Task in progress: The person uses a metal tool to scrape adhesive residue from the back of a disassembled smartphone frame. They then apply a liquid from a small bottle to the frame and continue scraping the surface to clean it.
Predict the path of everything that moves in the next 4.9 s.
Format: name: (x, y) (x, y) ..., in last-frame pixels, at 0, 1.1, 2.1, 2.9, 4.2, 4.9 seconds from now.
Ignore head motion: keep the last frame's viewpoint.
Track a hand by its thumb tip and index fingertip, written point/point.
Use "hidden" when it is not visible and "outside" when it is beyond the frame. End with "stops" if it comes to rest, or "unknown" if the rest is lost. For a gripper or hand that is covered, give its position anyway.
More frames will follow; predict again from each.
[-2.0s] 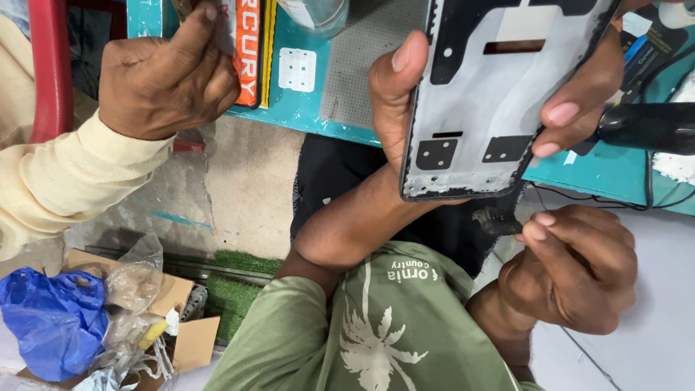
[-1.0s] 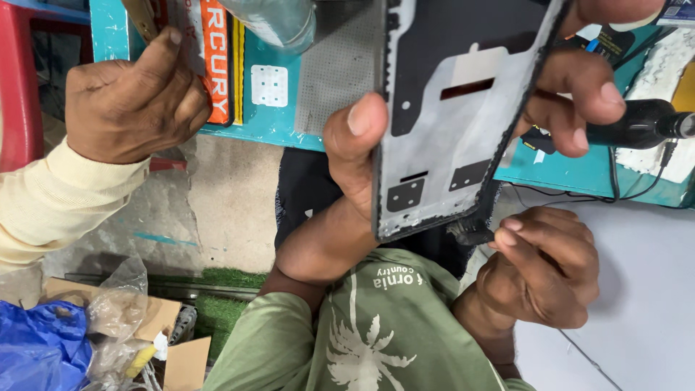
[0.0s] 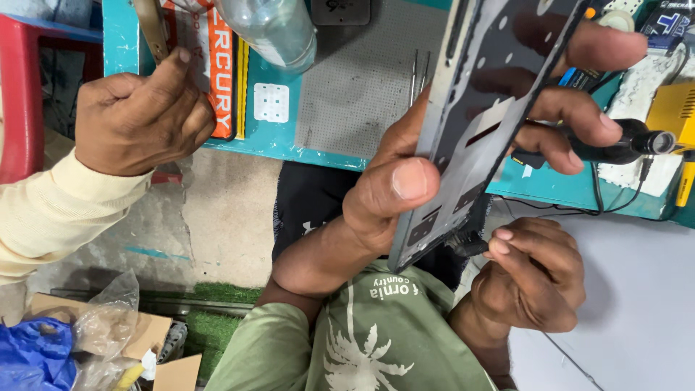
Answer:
disassembled smartphone frame: (483, 119) (484, 121) (480, 116) (441, 101) (443, 128) (420, 128)
green and black toothbrush: (472, 245) (470, 245) (474, 233) (565, 208) (522, 114) (522, 114)
left hand: (140, 93)/(164, 79) (132, 94)/(153, 70) (135, 86)/(158, 66) (128, 93)/(156, 75) (137, 104)/(165, 88) (141, 106)/(165, 93)
right hand: (488, 236)/(498, 239) (492, 236)/(496, 242) (500, 228)/(503, 230) (447, 245)/(441, 219) (417, 204)/(433, 212) (413, 252)/(425, 246)

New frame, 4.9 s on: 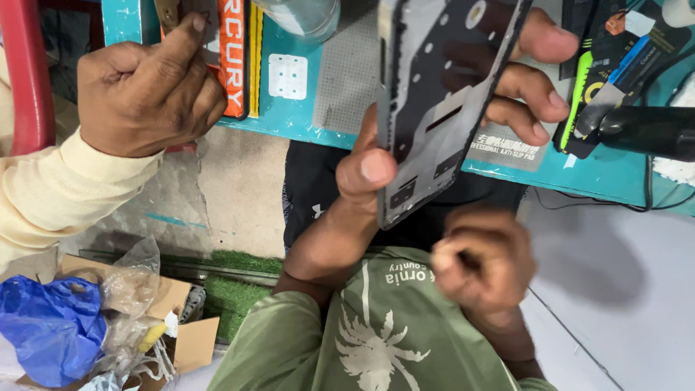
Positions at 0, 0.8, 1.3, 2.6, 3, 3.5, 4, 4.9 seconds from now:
disassembled smartphone frame: (447, 103) (467, 113) (479, 119) (346, 111) (407, 118) (482, 117) (418, 128) (421, 135)
black bottle of cleaner: (652, 133) (652, 133) (652, 133) (652, 133) (653, 177) (580, 207) (591, 215) (592, 214)
left hand: (144, 70)/(169, 56) (143, 78)/(164, 57) (155, 71)/(179, 61) (322, 210)/(410, 52) (134, 62)/(155, 38) (158, 55)/(183, 38) (163, 52)/(189, 39) (167, 48)/(182, 50)
right hand: (435, 242)/(448, 236) (450, 211)/(465, 202) (420, 219)/(423, 217) (606, 162)/outside (596, 167)/(667, 168) (518, 185)/(589, 200) (525, 203)/(575, 210) (541, 210)/(552, 212)

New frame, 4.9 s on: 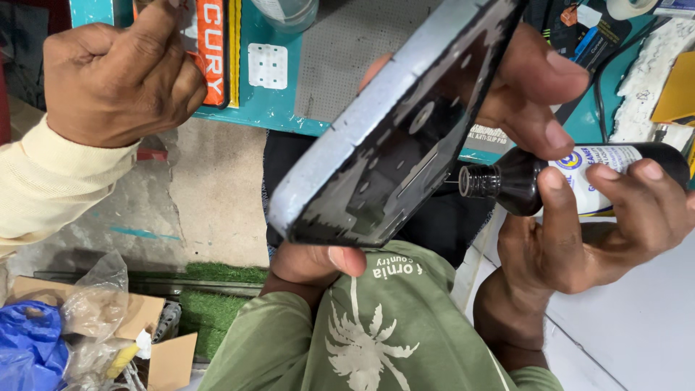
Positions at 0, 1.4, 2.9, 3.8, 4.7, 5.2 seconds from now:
disassembled smartphone frame: (402, 130) (416, 117) (427, 109) (444, 102) (467, 93) (467, 94)
black bottle of cleaner: (581, 179) (566, 185) (557, 184) (551, 195) (536, 205) (530, 208)
left hand: (136, 45)/(153, 47) (127, 60)/(150, 51) (142, 58)/(147, 87) (118, 37)/(115, 61) (126, 33)/(107, 44) (162, 39)/(143, 36)
right hand: (530, 183)/(545, 181) (516, 189)/(528, 189) (501, 186)/(528, 181) (493, 226)/(511, 204) (487, 223)/(497, 218) (479, 236)/(494, 220)

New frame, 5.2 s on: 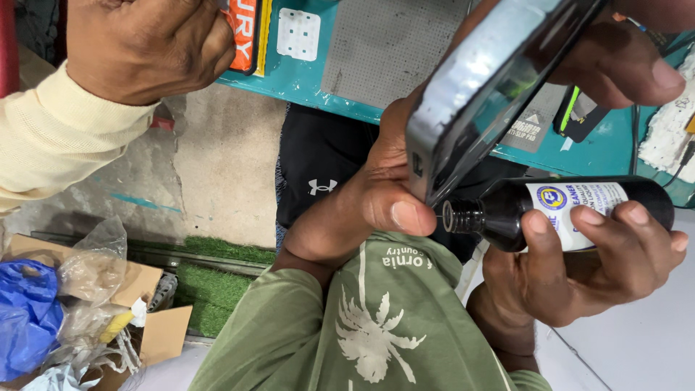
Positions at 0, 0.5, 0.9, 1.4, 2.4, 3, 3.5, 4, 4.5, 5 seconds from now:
disassembled smartphone frame: (500, 87) (475, 96) (376, 93) (416, 78) (449, 100) (443, 82) (450, 82) (463, 83) (469, 85) (476, 84)
black bottle of cleaner: (565, 213) (566, 216) (646, 146) (610, 126) (674, 142) stops
metal tweezers: hidden hidden (473, 59) (473, 59) (505, 92) (511, 129) (520, 146) (554, 144) (528, 185) (510, 178)
left hand: outside outside/(130, 9) (363, 144)/outside (430, 130)/(405, 41) (442, 153)/(480, 79) (436, 138)/(466, 49) (440, 136)/(482, 50) (447, 142)/(496, 60) (453, 142)/(503, 69) (460, 142)/(501, 73)
right hand: (505, 237)/(526, 222) (505, 235)/(533, 222) (599, 134)/(684, 135) (563, 126)/(634, 124) (458, 114)/(477, 113) (477, 160)/(476, 134) (475, 167)/(488, 137) (495, 142)/(512, 117) (471, 176)/(475, 150) (454, 173)/(465, 147)

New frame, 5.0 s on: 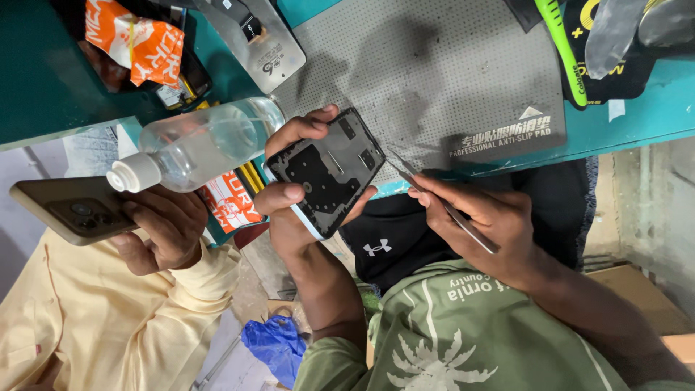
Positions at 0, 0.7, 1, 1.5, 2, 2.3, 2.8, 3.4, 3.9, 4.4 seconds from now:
disassembled smartphone frame: (326, 172) (328, 172) (329, 172) (326, 176) (322, 183) (321, 182) (320, 183) (323, 183) (318, 184) (313, 188)
metal tweezers: (445, 204) (425, 215) (414, 204) (451, 193) (493, 192) (494, 215) (498, 250) (512, 256) (513, 250) (508, 239)
left hand: (380, 193)/(301, 184) (384, 191)/(305, 189) (383, 192)/(305, 187) (379, 195)/(303, 188) (377, 197)/(298, 193) (376, 199)/(297, 192) (375, 198)/(299, 190) (377, 199)/(304, 188) (374, 197)/(298, 188) (371, 203)/(292, 195)
right hand: (423, 200)/(419, 172) (411, 204)/(411, 178) (401, 187)/(401, 165) (436, 185)/(443, 156) (481, 180)/(488, 155) (494, 195)/(498, 175) (506, 222)/(511, 209) (526, 226)/(524, 216) (524, 216)/(530, 208) (518, 219)/(514, 214)

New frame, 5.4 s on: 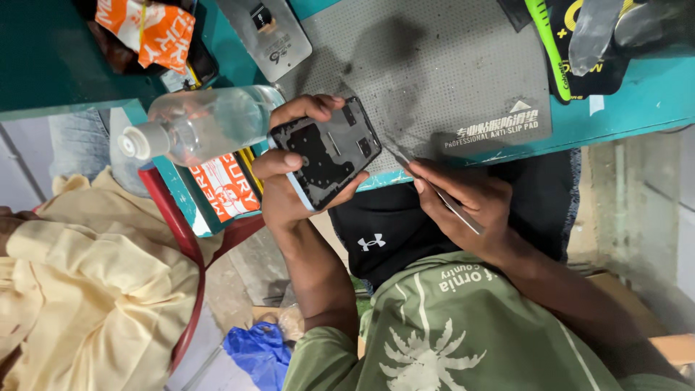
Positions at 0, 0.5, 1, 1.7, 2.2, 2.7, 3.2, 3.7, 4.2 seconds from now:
disassembled smartphone frame: (326, 152) (323, 149) (322, 151) (328, 153) (333, 155) (337, 156) (340, 155) (334, 154) (333, 150)
metal tweezers: (434, 189) (434, 183) (432, 187) (429, 180) (419, 161) (416, 149) (413, 155) (440, 180) (447, 181)
left hand: (370, 179)/(298, 158) (371, 175)/(297, 160) (371, 176)/(296, 161) (375, 180)/(301, 161) (376, 184)/(306, 164) (380, 183)/(314, 161) (380, 181)/(316, 157) (378, 181)/(308, 161) (378, 175)/(311, 156)
right hand: (418, 182)/(417, 158) (417, 178)/(415, 156) (416, 179)/(414, 157) (408, 168)/(406, 144) (401, 152)/(397, 130) (392, 143)/(393, 120) (394, 147)/(396, 123) (424, 176)/(420, 157) (429, 177)/(424, 154)

